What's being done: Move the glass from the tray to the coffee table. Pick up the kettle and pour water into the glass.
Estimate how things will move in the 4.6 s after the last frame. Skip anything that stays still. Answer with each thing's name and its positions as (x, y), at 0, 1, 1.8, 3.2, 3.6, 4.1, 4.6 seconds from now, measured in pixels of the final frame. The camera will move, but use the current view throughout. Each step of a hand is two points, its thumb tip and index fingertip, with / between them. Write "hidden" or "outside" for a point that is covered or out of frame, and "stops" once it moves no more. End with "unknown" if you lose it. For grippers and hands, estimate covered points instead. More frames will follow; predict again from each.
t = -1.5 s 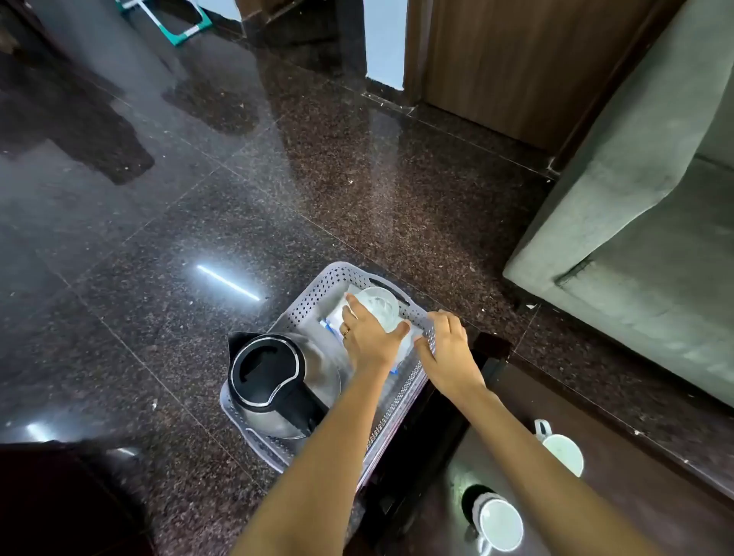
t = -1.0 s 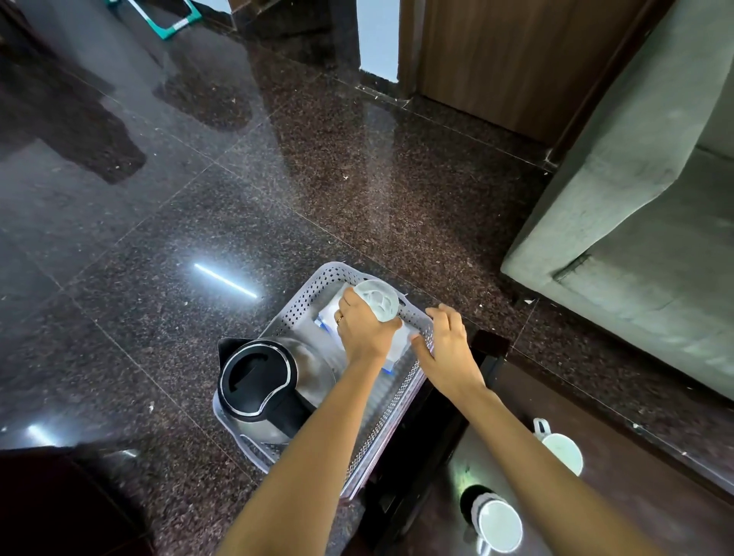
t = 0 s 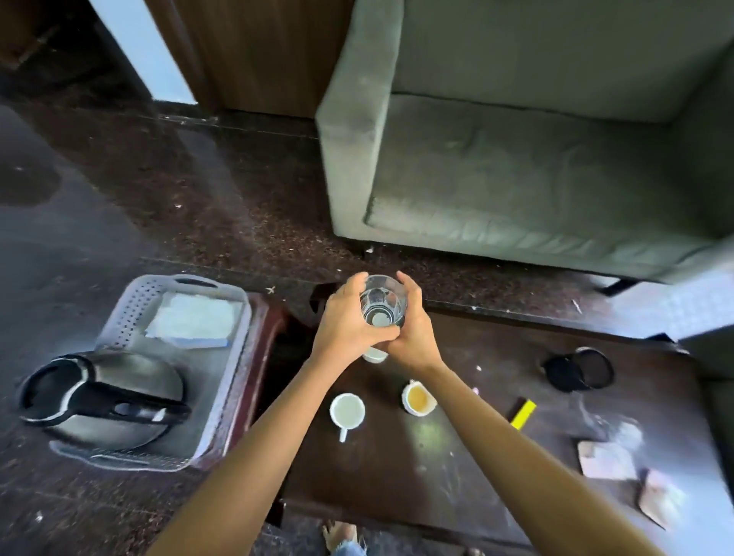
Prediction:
clear drinking glass: (382, 303) (482, 444) (487, 447) hidden hidden (484, 447) (484, 447)
steel kettle with black lid and handle: (103, 398) (103, 398) (103, 398) (103, 398) (131, 388) (161, 342) (365, 358)
left hand: (399, 332)/(368, 275) (479, 438)/(459, 412) (457, 426)/(444, 407) (100, 477)/(100, 463) (94, 478)/(95, 463) (93, 441)/(97, 431) (291, 417)/(293, 409)
right hand: (361, 337)/(396, 277) (475, 470)/(501, 432) (478, 471)/(510, 422) (91, 402)/(131, 406) (75, 409)/(119, 424) (119, 364)/(159, 384) (397, 388)/(425, 422)

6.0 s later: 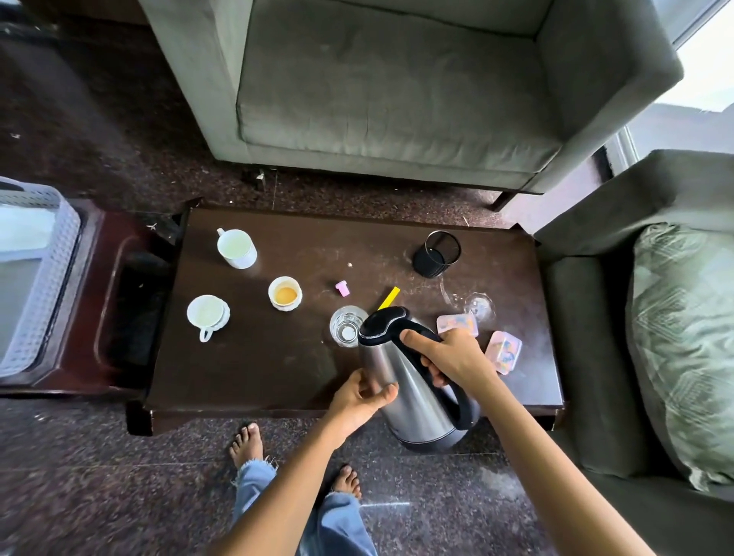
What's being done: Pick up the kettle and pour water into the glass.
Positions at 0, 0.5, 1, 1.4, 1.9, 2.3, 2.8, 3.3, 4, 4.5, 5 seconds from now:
left hand: (398, 392)/(379, 388) (393, 381)/(380, 384) stops
right hand: (401, 333)/(425, 362) (390, 323)/(414, 355) (378, 315)/(406, 352) (374, 314)/(403, 348) (372, 309)/(404, 346) (373, 310)/(405, 344) (372, 309)/(403, 342) (372, 305)/(403, 338) (371, 309)/(402, 343) stops

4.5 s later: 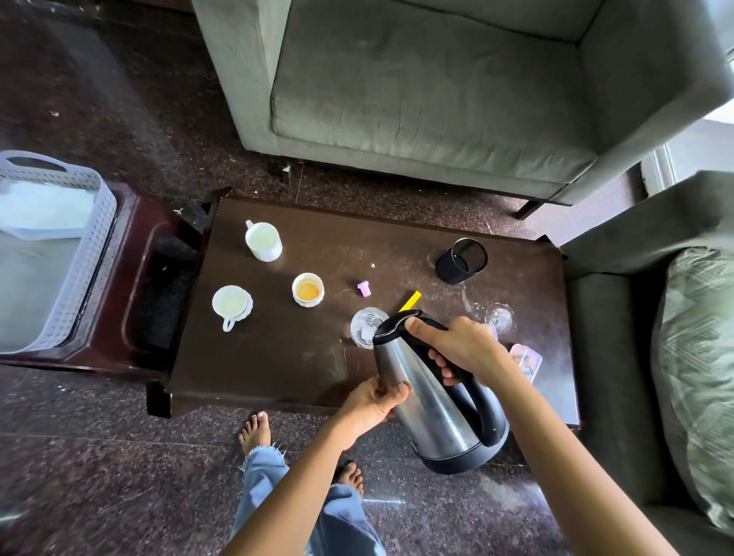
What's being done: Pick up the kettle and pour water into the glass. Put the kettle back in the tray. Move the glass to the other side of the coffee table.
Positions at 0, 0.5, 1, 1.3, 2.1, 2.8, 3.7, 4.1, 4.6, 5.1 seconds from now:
steel kettle with black lid and handle: (436, 392) (435, 391) (426, 389) (414, 393) (204, 299) (11, 271) outside stops
left hand: (415, 388)/(405, 387) (411, 388)/(404, 387) (412, 390)/(394, 395) (404, 418)/(380, 381) (57, 329)/(57, 317) outside (16, 314)/(16, 308) (198, 279)/(202, 275) (321, 320)/(326, 317) (332, 312)/(338, 309)
right hand: (404, 319)/(431, 353) (405, 317)/(433, 354) (413, 331)/(438, 372) (417, 372)/(446, 410) (144, 309)/(194, 341) outside outside (221, 232)/(235, 218) (349, 334)/(381, 297) (357, 346)/(375, 306)

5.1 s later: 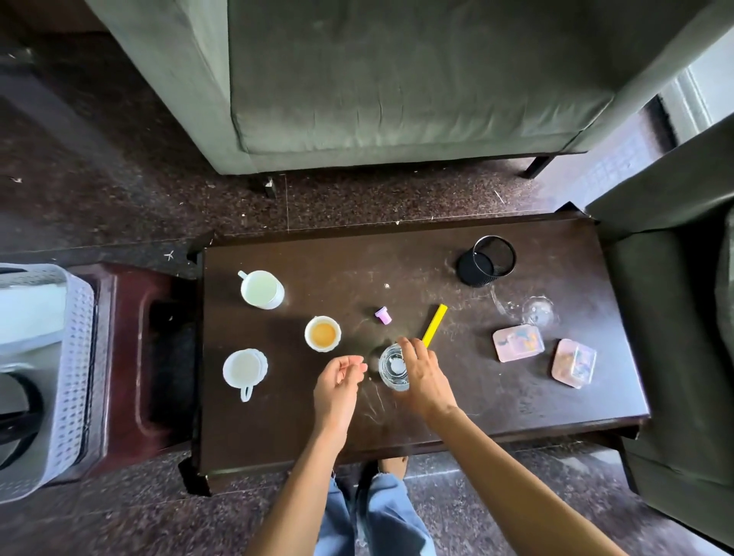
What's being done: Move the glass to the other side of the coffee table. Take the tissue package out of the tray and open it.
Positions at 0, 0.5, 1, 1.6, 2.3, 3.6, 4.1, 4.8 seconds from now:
clear drinking glass: (398, 367) (396, 290) (387, 249) stops
clear zip bag with blue seal: (31, 316) (31, 316) (31, 316) (31, 316) (31, 316) (31, 316) (22, 312) (109, 274)
stack of white tissues: (31, 311) (31, 311) (31, 311) (31, 311) (31, 311) (31, 311) (20, 308) (113, 272)
left hand: (356, 367)/(361, 361) (352, 302)/(356, 298) (360, 270)/(365, 266) (362, 275)/(367, 271) (262, 316)/(265, 309) outside/(11, 356) (7, 365)/(17, 365) (105, 300)/(99, 298)
right hand: (391, 389)/(400, 340) (389, 315)/(403, 267) (382, 275)/(394, 231) (381, 277)/(394, 232) (298, 304)/(297, 269) (34, 340)/(13, 316) (56, 326)/(37, 314) (122, 331)/(118, 326)

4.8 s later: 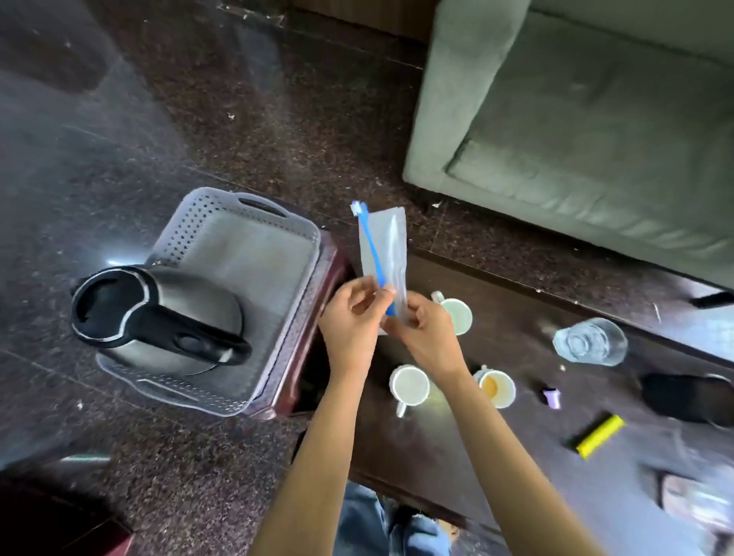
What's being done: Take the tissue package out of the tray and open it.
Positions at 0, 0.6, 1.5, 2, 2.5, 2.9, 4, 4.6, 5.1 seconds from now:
clear zip bag with blue seal: (384, 261) (572, 399) (628, 522) (624, 525) (641, 504) (601, 477) (690, 508) (621, 495) (526, 496)
stack of white tissues: (387, 261) (559, 385) (581, 462) (576, 494) (587, 463) (535, 433) (581, 432) (553, 455) (649, 509)
left hand: (389, 289)/(376, 282) (556, 404)/(564, 419) (642, 546)/(640, 540) (602, 514)/(601, 515) (595, 488)/(599, 490) (642, 503)/(647, 508) (625, 452)/(576, 438) (533, 432)/(527, 427) (459, 460)/(466, 472)
right hand: (382, 320)/(387, 316) (579, 433)/(606, 405) (651, 526)/(640, 518) (619, 509)/(622, 517) (648, 513)/(662, 515) (599, 499)/(603, 505) (637, 464)/(668, 449) (600, 452)/(578, 443) (656, 520)/(661, 513)

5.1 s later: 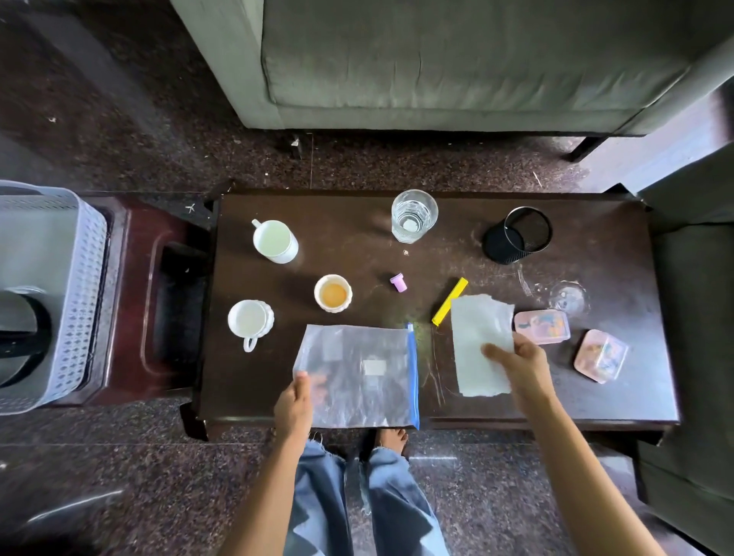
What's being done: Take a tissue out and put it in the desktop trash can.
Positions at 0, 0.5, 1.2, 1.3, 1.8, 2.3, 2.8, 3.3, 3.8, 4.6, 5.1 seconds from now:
stack of white tissues: (482, 345) (387, 318) (408, 328) (411, 328) (414, 317) (412, 333) (401, 328) (407, 343) (407, 343) (419, 348) (432, 348)
left hand: (301, 368)/(322, 377) (392, 314)/(412, 318) (377, 306)/(414, 312) (365, 302)/(400, 306) (378, 295)/(402, 294) (377, 304)/(397, 304) (380, 310)/(413, 317) (405, 327)/(423, 328) (410, 334)/(415, 324) (386, 317)/(398, 311) (418, 334)/(423, 309)
right hand: (481, 352)/(485, 344) (393, 357)/(385, 330) (429, 324)/(420, 324) (444, 317)/(439, 324) (446, 324)/(437, 311) (454, 331)/(448, 303) (381, 358)/(399, 332) (401, 328)/(415, 337) (419, 324)/(419, 347) (454, 321)/(443, 311) (456, 328)/(449, 311)

